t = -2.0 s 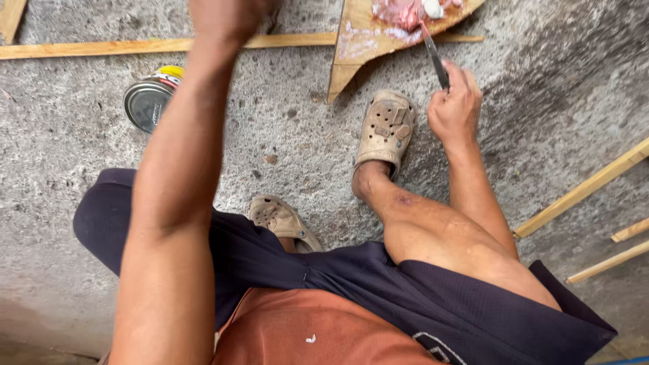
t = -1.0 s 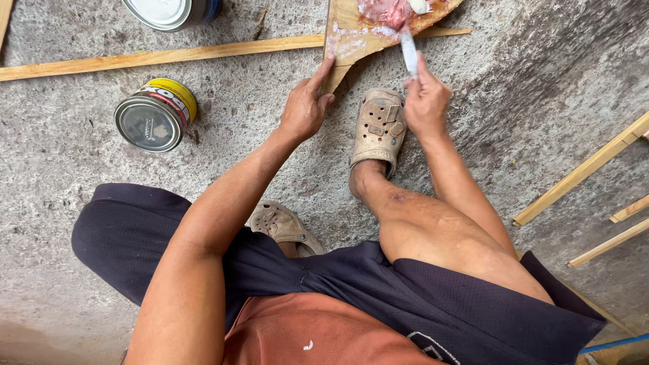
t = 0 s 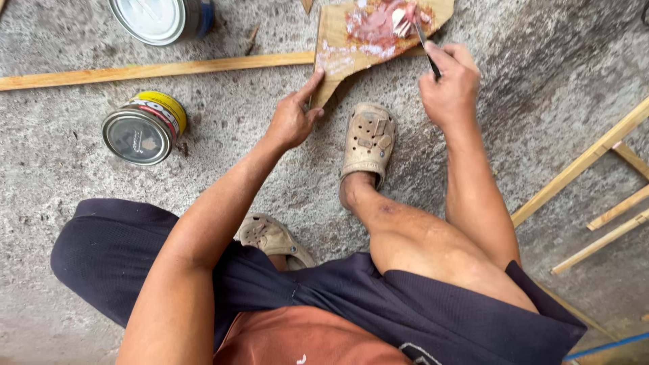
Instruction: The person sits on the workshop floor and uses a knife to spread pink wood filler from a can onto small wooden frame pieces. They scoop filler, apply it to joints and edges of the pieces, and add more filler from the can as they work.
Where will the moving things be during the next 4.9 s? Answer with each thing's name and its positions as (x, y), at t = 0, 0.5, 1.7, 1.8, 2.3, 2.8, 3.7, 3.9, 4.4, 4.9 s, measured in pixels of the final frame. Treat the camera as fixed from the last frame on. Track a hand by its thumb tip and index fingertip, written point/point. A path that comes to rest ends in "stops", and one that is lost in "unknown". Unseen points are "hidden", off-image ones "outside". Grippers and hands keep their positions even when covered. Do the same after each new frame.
metal knife with dark handle: (426, 47) (423, 48) (397, 61) (422, 53) (434, 55) (420, 63) (416, 58) (420, 64) (401, 66) (401, 69)

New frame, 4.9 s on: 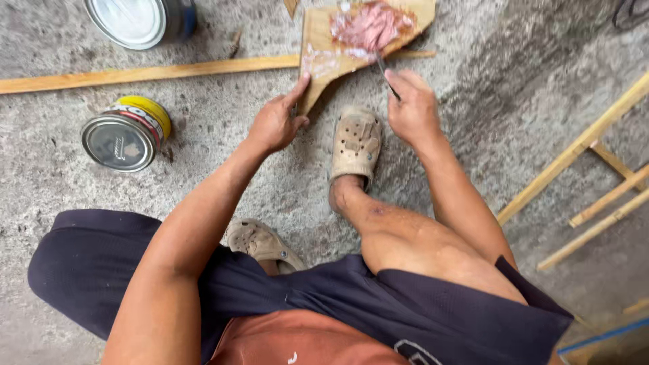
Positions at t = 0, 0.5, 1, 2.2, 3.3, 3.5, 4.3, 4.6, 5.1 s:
metal knife with dark handle: (385, 72) (391, 72) (400, 68) (428, 57) (385, 74) (432, 52) (411, 57) (416, 48) (400, 55)
right hand: (399, 84)/(393, 64) (401, 86)/(397, 65) (402, 85)/(400, 66) (435, 77)/(426, 62) (400, 88)/(395, 71) (437, 69)/(427, 52) (421, 75)/(413, 70) (421, 66)/(414, 69) (407, 75)/(401, 82)

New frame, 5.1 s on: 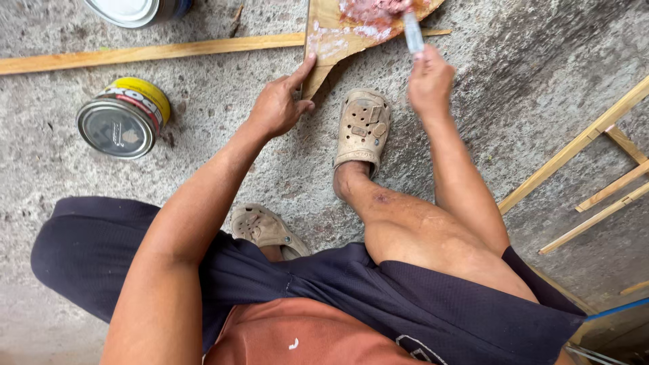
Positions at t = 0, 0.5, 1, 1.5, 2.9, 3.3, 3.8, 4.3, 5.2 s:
metal knife with dark handle: (413, 33) (408, 22) (421, 19) (390, 32) (393, 44) (420, 25) (416, 24) (420, 38) (413, 19)
right hand: (420, 56)/(413, 63) (425, 51)/(420, 34) (414, 49)/(411, 37) stops

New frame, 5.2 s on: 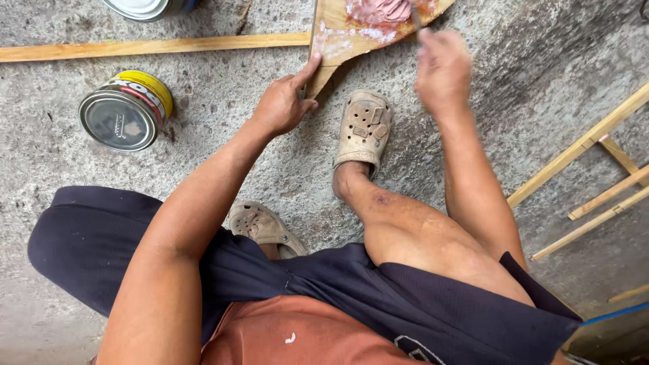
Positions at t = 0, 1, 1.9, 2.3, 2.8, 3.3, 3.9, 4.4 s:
metal knife with dark handle: (418, 23) (450, 35) (431, 39) (433, 26) (444, 34) (438, 28) (435, 20) (438, 39)
right hand: (415, 53)/(413, 41) (447, 59)/(447, 41) (425, 65)/(423, 57) (437, 44)/(430, 31) (447, 50)/(438, 42) (439, 51)/(432, 60) (452, 39)/(441, 26) (444, 50)/(435, 36)

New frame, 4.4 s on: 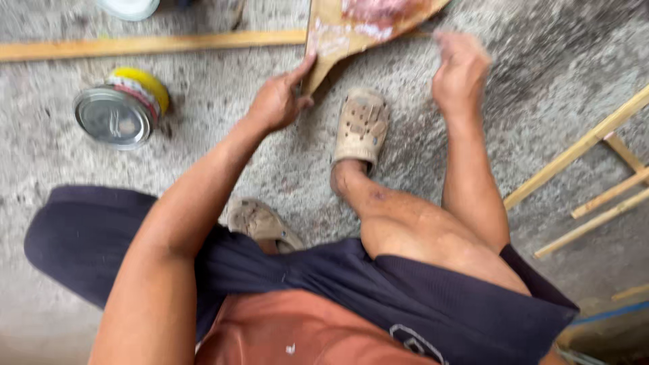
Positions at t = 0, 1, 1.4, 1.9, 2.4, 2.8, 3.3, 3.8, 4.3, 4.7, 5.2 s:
metal knife with dark handle: (434, 35) (390, 34) (402, 40) (392, 23) (398, 43) (399, 48) (395, 50) (421, 27) (393, 42) (407, 26) (392, 50)
right hand: (441, 47)/(431, 33) (406, 48)/(408, 52) (420, 55)/(416, 60) (407, 42)/(406, 46) (418, 58)/(415, 55) (405, 73)/(403, 51) (405, 68)/(408, 46) (416, 59)/(417, 46) (410, 59)/(408, 46) (405, 65)/(404, 49) (398, 70)/(397, 56)

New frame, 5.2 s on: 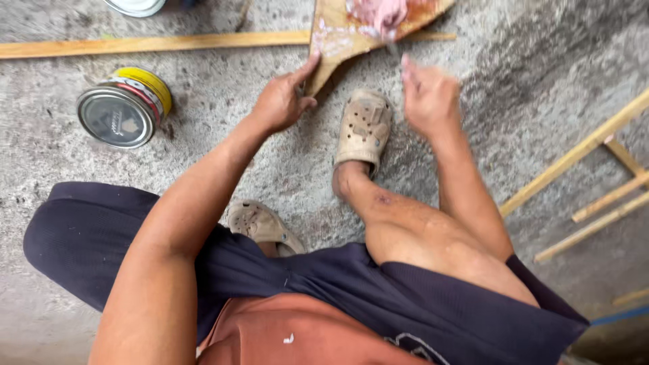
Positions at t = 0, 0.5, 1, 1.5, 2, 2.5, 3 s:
metal knife with dark handle: (396, 52) (394, 51) (406, 38) (422, 48) (407, 51) (415, 43) (413, 37)
right hand: (402, 72)/(401, 57) (407, 73)/(406, 61) (415, 69)/(414, 52) (424, 72)/(427, 51) (412, 76)/(410, 56) (423, 65)/(421, 46) (420, 59)/(423, 38)

